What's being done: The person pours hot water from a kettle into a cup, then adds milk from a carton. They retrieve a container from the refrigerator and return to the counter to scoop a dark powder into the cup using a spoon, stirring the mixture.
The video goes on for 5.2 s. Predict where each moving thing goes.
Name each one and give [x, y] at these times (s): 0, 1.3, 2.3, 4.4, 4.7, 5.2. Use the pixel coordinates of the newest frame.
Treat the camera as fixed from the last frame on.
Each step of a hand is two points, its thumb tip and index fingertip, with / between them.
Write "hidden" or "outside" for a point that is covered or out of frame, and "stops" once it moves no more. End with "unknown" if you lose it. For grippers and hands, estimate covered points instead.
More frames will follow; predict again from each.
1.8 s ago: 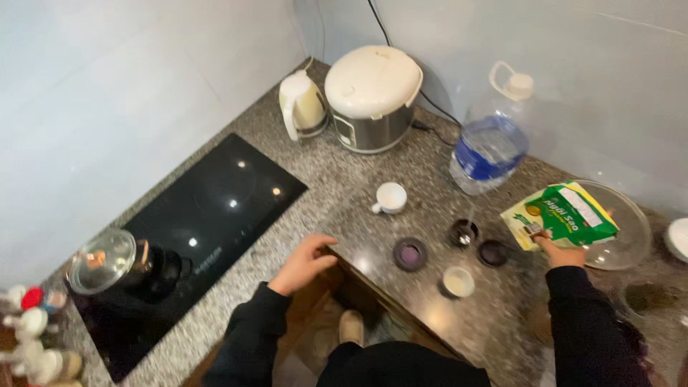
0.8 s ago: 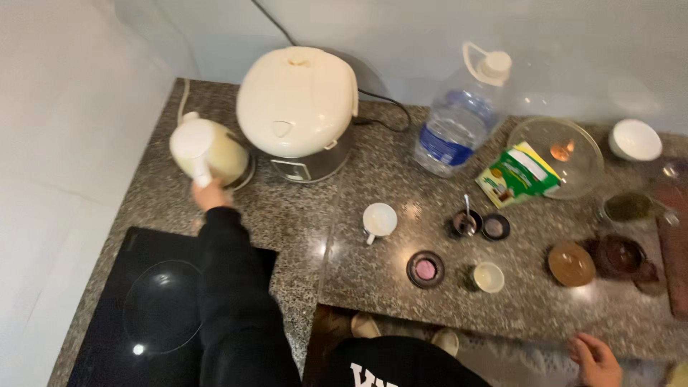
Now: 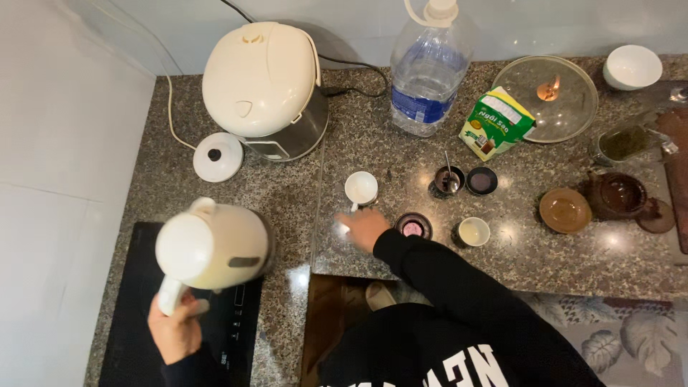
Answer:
cream electric kettle: [213, 247] [313, 223] [309, 223] hidden [277, 200] [277, 200]
white cup with handle: [361, 188] [372, 202] [365, 201] outside outside [399, 216]
left hand: [204, 310]/[182, 296] [274, 245]/[279, 229] [279, 237]/[281, 223] [330, 94]/[334, 73] [258, 238]/[251, 222] [285, 301]/[278, 295]
right hand: [348, 237]/[340, 222] [387, 222]/[386, 219] [381, 221]/[381, 218] outside outside [421, 230]/[417, 239]

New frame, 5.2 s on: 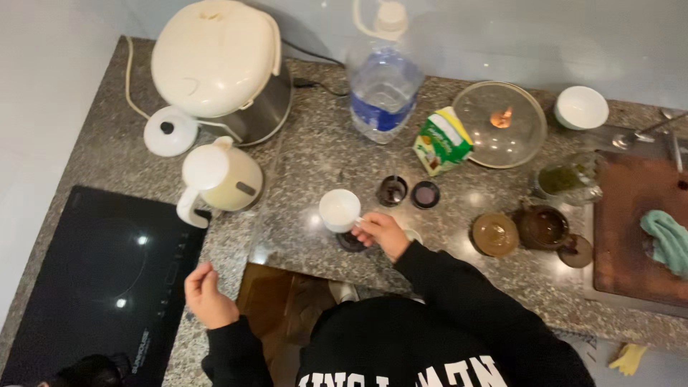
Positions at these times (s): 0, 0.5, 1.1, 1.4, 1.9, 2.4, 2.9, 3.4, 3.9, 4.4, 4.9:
white cup with handle: [340, 210] [317, 194] stops
green and yellow milk carton: [443, 142] [443, 142] [440, 142] [452, 146] [351, 166] [262, 176] [285, 175] [296, 163] [300, 168] [293, 171] [293, 175]
left hand: [214, 277]/[207, 271] [211, 281]/[209, 274] [275, 263]/[275, 257] [353, 250]/[352, 242] [337, 217]/[328, 184] [273, 196]/[240, 170] [279, 190]/[269, 174] [294, 193]/[282, 175] [293, 176]/[285, 170] [303, 187]/[290, 176] [309, 190]/[289, 172]
right hand: [360, 227]/[355, 235] [323, 215]/[323, 219] [435, 144]/[465, 124] [476, 136]/[475, 137] [392, 154]/[392, 145] [278, 205]/[257, 146] [281, 188]/[280, 164] [287, 172]/[292, 148] [295, 178]/[294, 151] [306, 189]/[296, 141] [312, 176]/[309, 155]

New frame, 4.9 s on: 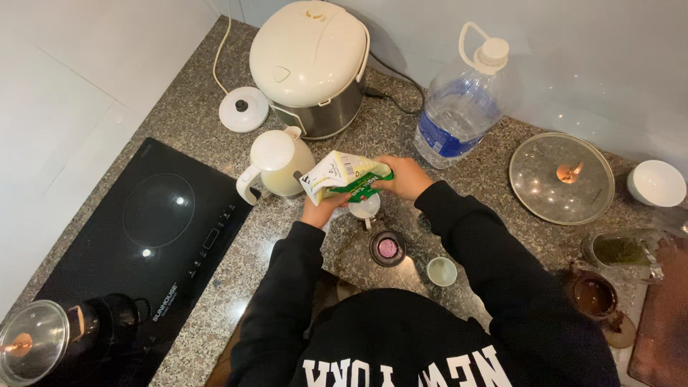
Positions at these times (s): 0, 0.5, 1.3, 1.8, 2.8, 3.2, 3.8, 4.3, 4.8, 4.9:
left hand: [360, 195]/[344, 173] [361, 193]/[349, 172] [360, 189]/[344, 166] [360, 193]/[343, 169] [351, 189]/[354, 173] [362, 193]/[350, 170] [347, 205]/[333, 177] [344, 198]/[336, 192] [348, 197]/[343, 192] [345, 200]/[342, 193]
right hand: [367, 182]/[368, 162] [371, 184]/[372, 174] [370, 202]/[369, 169] [372, 191]/[372, 170] [368, 189]/[371, 176] [369, 182]/[372, 174] [370, 191]/[373, 180] [369, 197]/[374, 184] [362, 196]/[361, 171] [363, 192]/[363, 176]

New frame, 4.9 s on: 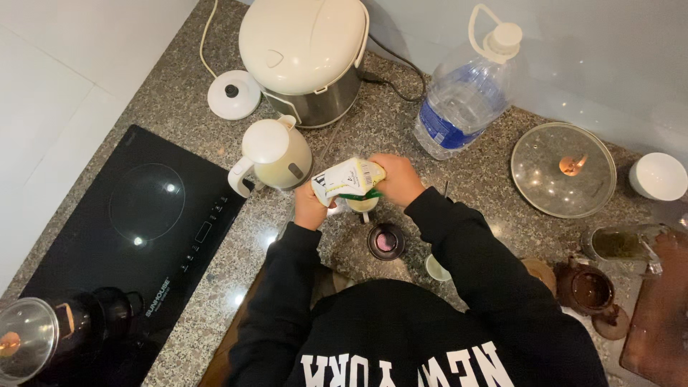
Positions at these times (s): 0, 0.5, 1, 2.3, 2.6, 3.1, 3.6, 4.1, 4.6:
left hand: [342, 192]/[339, 185] [357, 197]/[347, 183] [356, 193]/[351, 180] [352, 180]/[350, 180] [351, 181]/[351, 180] [349, 185]/[347, 178] [353, 188]/[340, 164] [353, 188]/[349, 174] [353, 187]/[348, 169]
right hand: [361, 184]/[360, 168] [363, 175]/[365, 169] [366, 180]/[360, 169] [365, 193]/[372, 151] [362, 186]/[363, 169] [366, 178]/[367, 172] [366, 179]/[369, 171] [355, 186]/[362, 169] [361, 190]/[365, 186]

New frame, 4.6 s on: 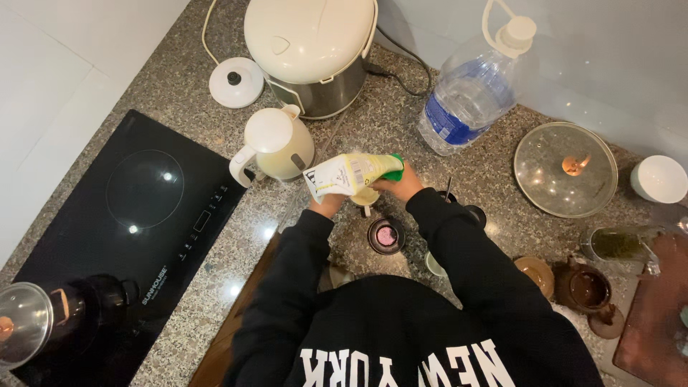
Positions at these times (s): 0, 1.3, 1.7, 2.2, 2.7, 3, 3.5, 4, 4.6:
left hand: [357, 180]/[353, 162] [355, 169]/[353, 159] [364, 194]/[352, 158] [349, 181]/[345, 172] [359, 181]/[349, 162] [364, 181]/[350, 165] stops
right hand: [365, 183]/[370, 179] [363, 183]/[370, 175] [361, 180]/[373, 161] [362, 191]/[366, 179] [363, 187]/[370, 176] stops

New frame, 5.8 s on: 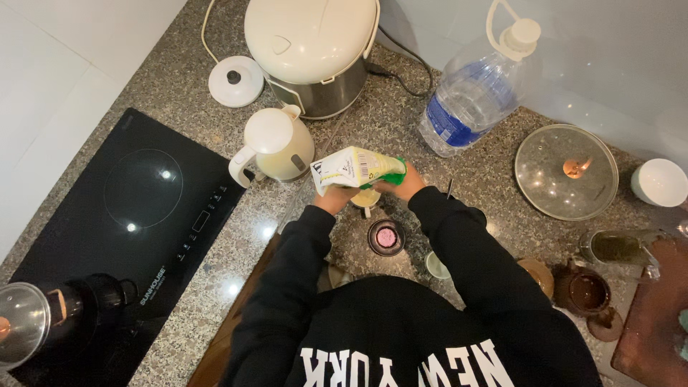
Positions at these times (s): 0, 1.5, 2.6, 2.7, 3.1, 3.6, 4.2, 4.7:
green and yellow milk carton: [357, 169] [355, 184] [354, 186] [349, 184] [349, 187] [350, 188] [331, 177] [343, 213]
left hand: [375, 185]/[361, 159] [358, 174]/[358, 157] [353, 178]/[348, 165] [354, 177]/[349, 164] [352, 178]/[346, 166] [350, 178]/[344, 170] [360, 177]/[356, 169] [401, 243]/[402, 236]
right hand: [361, 186]/[370, 178] [369, 183]/[369, 164] [371, 185]/[374, 173] [367, 188]/[370, 174] [366, 185]/[368, 171] [366, 186]/[365, 173] [354, 183]/[358, 145] [365, 208]/[347, 181]

